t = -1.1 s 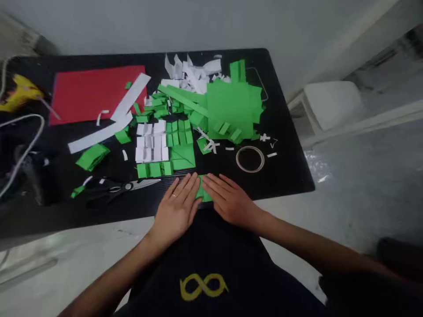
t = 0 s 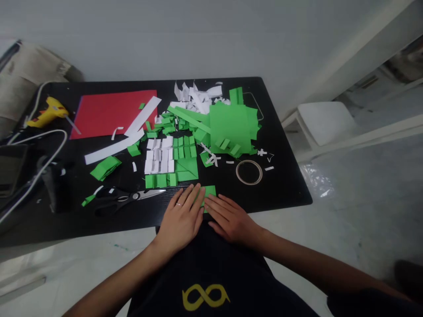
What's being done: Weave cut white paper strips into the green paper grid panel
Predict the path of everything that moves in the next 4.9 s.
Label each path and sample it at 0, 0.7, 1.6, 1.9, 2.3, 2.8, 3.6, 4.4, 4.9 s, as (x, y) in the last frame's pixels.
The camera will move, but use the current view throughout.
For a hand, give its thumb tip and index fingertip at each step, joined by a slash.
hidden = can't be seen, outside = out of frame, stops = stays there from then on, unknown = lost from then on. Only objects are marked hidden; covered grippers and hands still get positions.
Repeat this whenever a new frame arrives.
black-handled scissors: (132, 197) (132, 197) (130, 201) (144, 198) (165, 195) (174, 196) (180, 195) (106, 176) (90, 163)
roll of white tape: (249, 172) (246, 173) (237, 176) (230, 177) (221, 183) (219, 188) (213, 188) (238, 148) (252, 166)
left hand: (201, 208)/(206, 190) (152, 194)/(159, 188) (114, 207)/(115, 205) unknown
right hand: (210, 222)/(202, 207) (234, 180)/(234, 161) (242, 173)/(229, 155) (234, 176)/(225, 158) (218, 198)/(214, 166) (217, 197)/(208, 168) (215, 189)/(202, 175) (229, 151)/(232, 144) (241, 146)/(239, 148)

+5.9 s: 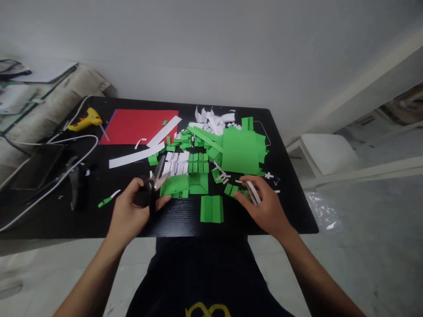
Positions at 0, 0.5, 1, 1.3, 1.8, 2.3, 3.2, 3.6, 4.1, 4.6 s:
black-handled scissors: (153, 186) (161, 195) (173, 201) (179, 208) (145, 186) (123, 180) stops
roll of white tape: (253, 193) (247, 200) (245, 193) stops
folded green paper piece: (174, 185) (190, 193) (202, 206) (204, 210) (209, 209) (208, 211) (203, 224) (203, 232) (189, 221) (204, 215)
pleated green paper strip: (235, 191) (234, 191) (248, 187) stops
left hand: (169, 195)/(151, 192) (183, 204)/(165, 198) (188, 217)/(176, 206) (193, 221)/(180, 212) (154, 200)/(139, 196) (127, 192)/(105, 198) (203, 229)/(208, 216) (204, 233)/(205, 229) (189, 223)/(177, 212) (201, 215)/(191, 208)
right hand: (237, 191)/(241, 181) (240, 198)/(234, 187) (216, 213)/(213, 198) (205, 231)/(206, 196) (203, 227)/(207, 201) (209, 221)/(206, 203) (207, 235)/(199, 217) (209, 236)/(200, 222) (216, 212)/(211, 208) (212, 219)/(204, 211)

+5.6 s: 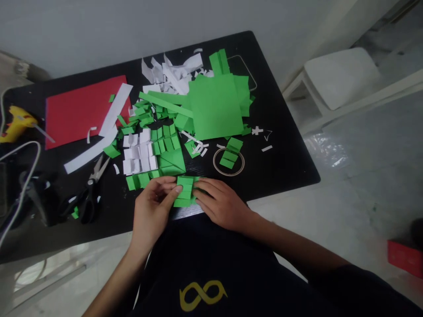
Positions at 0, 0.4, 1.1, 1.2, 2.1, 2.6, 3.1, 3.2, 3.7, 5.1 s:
left hand: (182, 186)/(175, 180) (184, 185)/(178, 183) (185, 185)/(178, 184) (185, 186)/(179, 184) (184, 186)/(179, 184) (185, 185)/(179, 184) (184, 187)/(182, 185) (183, 189)/(186, 187) (184, 205)/(191, 197) (191, 208)/(194, 197)

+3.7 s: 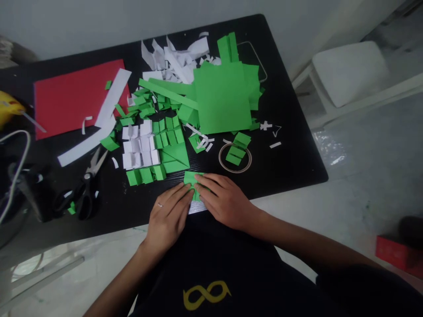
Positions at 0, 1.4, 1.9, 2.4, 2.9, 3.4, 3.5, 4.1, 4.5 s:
black-handled scissors: (87, 179) (87, 179) (87, 179) (91, 177) (76, 182) (53, 190) (59, 184) (150, 172) (160, 175)
roll of white tape: (235, 158) (235, 158) (235, 157) (235, 159) (232, 160) (211, 166) (210, 166) (205, 164) (205, 162)
creased green paper square: (200, 180) (197, 182) (192, 201) stops
folded green paper piece: (191, 184) (181, 186) (158, 217) stops
left hand: (187, 202)/(195, 193) (195, 205)/(198, 193) (113, 197)/(119, 189) (83, 192)/(71, 192) unknown
right hand: (202, 196)/(193, 187) (201, 198)/(190, 186) (231, 167)/(238, 157) (234, 157)/(231, 131) (238, 146)/(208, 133) (212, 190)/(192, 145) (210, 202)/(192, 144) (201, 187)/(195, 133) (193, 198)/(195, 133)

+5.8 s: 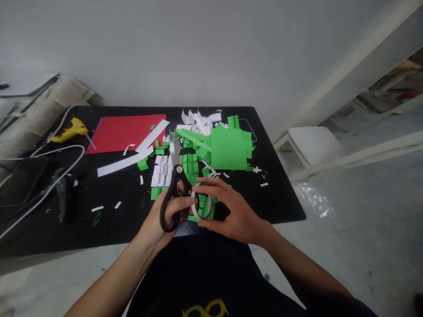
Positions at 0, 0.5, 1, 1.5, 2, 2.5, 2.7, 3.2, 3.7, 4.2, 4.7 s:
black-handled scissors: (178, 172) (183, 180) (186, 179) (189, 183) (196, 186) (192, 183) (182, 179) (183, 176) (181, 185) (179, 192) (177, 199)
roll of white tape: (202, 203) (203, 201) (203, 207) (203, 207) (204, 206) (202, 202) (201, 203) (204, 206) (213, 199) (213, 201) (213, 203)
left hand: (196, 199)/(188, 195) (203, 208)/(192, 200) (203, 205)/(192, 201) (206, 214)/(194, 205) (210, 219)/(196, 206) (207, 210)/(194, 204) (202, 203)/(192, 199) (200, 200)/(189, 200) unknown
right hand: (198, 228)/(192, 189) (197, 225)/(199, 181) (198, 231)/(195, 187) (201, 232)/(196, 201) (200, 231)/(203, 210) (200, 223)/(205, 202) (197, 235)/(198, 189) (200, 232)/(199, 193) (207, 221)/(207, 181) (209, 217)/(205, 182) (209, 215)/(206, 177)

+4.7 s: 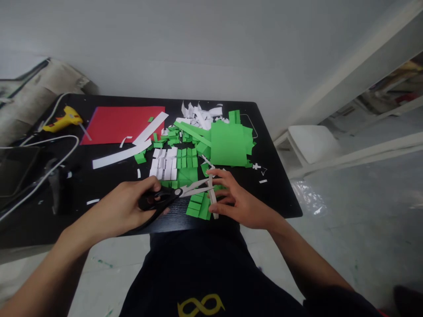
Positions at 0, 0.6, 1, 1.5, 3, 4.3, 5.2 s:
black-handled scissors: (176, 193) (179, 194) (171, 189) (115, 182) (120, 181) stops
roll of white tape: (213, 198) (214, 198) (215, 201) (245, 187) stops
pleated green paper strip: (219, 189) (219, 189) (219, 189) (219, 189) (219, 189) (201, 196) (201, 197)
left hand: (165, 211)/(160, 200) (160, 210)/(157, 204) (162, 204)/(148, 199) (117, 193)/(97, 201) (197, 197)/(196, 206) (195, 202)/(177, 177) (195, 204)/(180, 185)
right hand: (208, 210)/(205, 172) (210, 214)/(204, 175) (217, 222)/(210, 180) (239, 195)/(236, 173) (208, 217)/(202, 186) (211, 198)/(215, 196) (209, 202)/(204, 195)

